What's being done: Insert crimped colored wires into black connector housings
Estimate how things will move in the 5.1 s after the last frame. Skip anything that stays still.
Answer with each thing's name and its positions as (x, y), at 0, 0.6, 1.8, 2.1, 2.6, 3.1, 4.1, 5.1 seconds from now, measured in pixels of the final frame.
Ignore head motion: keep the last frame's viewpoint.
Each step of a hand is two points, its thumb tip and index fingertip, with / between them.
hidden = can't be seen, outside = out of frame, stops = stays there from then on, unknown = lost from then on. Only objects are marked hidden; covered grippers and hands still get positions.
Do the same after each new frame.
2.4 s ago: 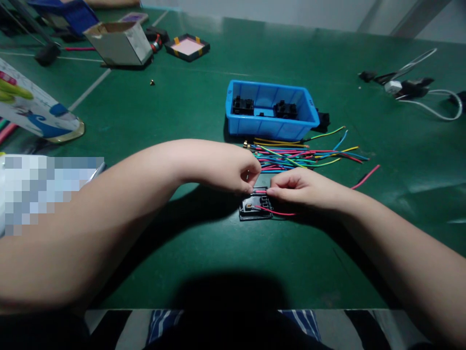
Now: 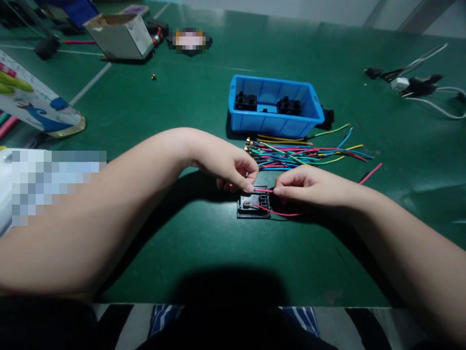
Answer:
left hand: (255, 196)/(244, 190) (245, 195)/(239, 187) (249, 200)/(238, 185) stops
right hand: (269, 198)/(291, 204) (269, 198)/(291, 203) (268, 193)/(286, 203) (275, 171)/(278, 178) (286, 158)/(280, 158) (284, 161)/(278, 159) (294, 156)/(286, 154) (289, 153)/(285, 156)

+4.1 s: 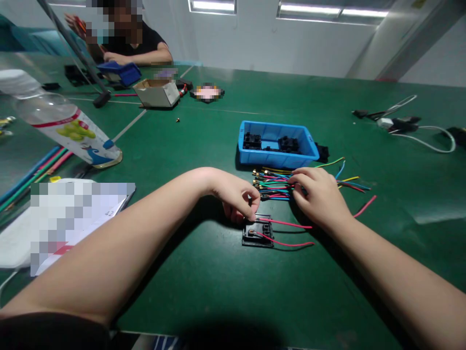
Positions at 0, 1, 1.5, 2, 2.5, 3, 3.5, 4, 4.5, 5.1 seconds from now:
red crimped wire: hidden (292, 182) (319, 166) (305, 170) (297, 195) (302, 185) (285, 200) (286, 199) (289, 194) (285, 199)
right hand: (296, 188)/(288, 185) (292, 185)/(288, 187) (321, 174)/(316, 172) (302, 179)/(306, 180) (290, 200)/(303, 212) (293, 188)/(313, 205) (279, 204)/(295, 217) (279, 203)/(279, 213) (281, 199)/(276, 203) (279, 202)/(284, 214)

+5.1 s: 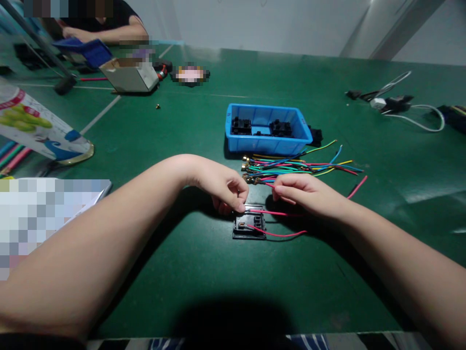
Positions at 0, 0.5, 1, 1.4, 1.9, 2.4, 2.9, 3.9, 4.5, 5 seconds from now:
red crimped wire: (277, 187) (276, 194) (276, 195) (276, 197) (280, 199) (276, 183) (276, 198) (277, 214) stops
left hand: (248, 218)/(237, 209) (251, 218)/(235, 212) (257, 218)/(236, 211) (253, 221)/(236, 211) (252, 220)/(236, 212) (250, 216)/(236, 214) (250, 215)/(238, 216) (253, 217)/(235, 213) (249, 220)/(232, 215) (252, 218)/(234, 218)
right hand: (270, 190)/(276, 202) (267, 196)/(276, 204) (267, 197)/(277, 207) (267, 199)/(276, 208) (275, 202)/(288, 213) (276, 187)/(271, 189) (282, 204)/(267, 198) (280, 222)/(276, 225) (279, 221)/(282, 226) (278, 221)/(283, 229)

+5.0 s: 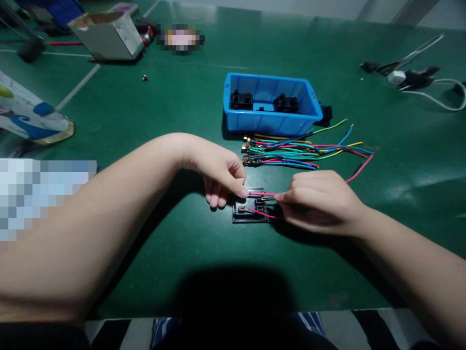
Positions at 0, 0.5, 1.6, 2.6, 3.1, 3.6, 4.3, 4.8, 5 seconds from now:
left hand: (253, 202)/(233, 202) (253, 204)/(234, 203) (252, 210)/(246, 196) stops
right hand: (281, 205)/(286, 213) (282, 206)/(288, 214) (281, 205)/(287, 214) (278, 206)/(282, 212) (280, 205)/(288, 213) (279, 207)/(287, 214) (277, 206)/(279, 211) (278, 205)/(272, 206) (278, 205)/(272, 206)

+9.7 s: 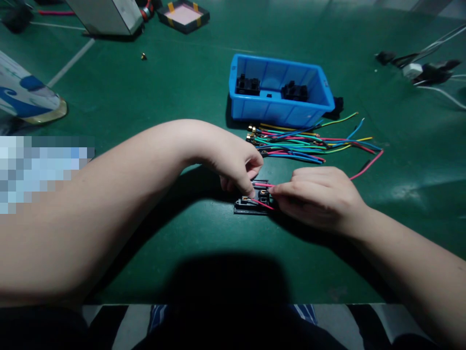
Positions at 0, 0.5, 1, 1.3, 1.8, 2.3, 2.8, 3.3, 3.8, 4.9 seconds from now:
left hand: (255, 202)/(251, 190) (255, 201)/(250, 189) (257, 202)/(251, 189) (256, 201)/(250, 187) (254, 200)/(249, 187) (252, 200)/(249, 187) (253, 202)/(251, 189) (254, 202)/(248, 182) (257, 203)/(247, 182) (262, 176)/(248, 168)

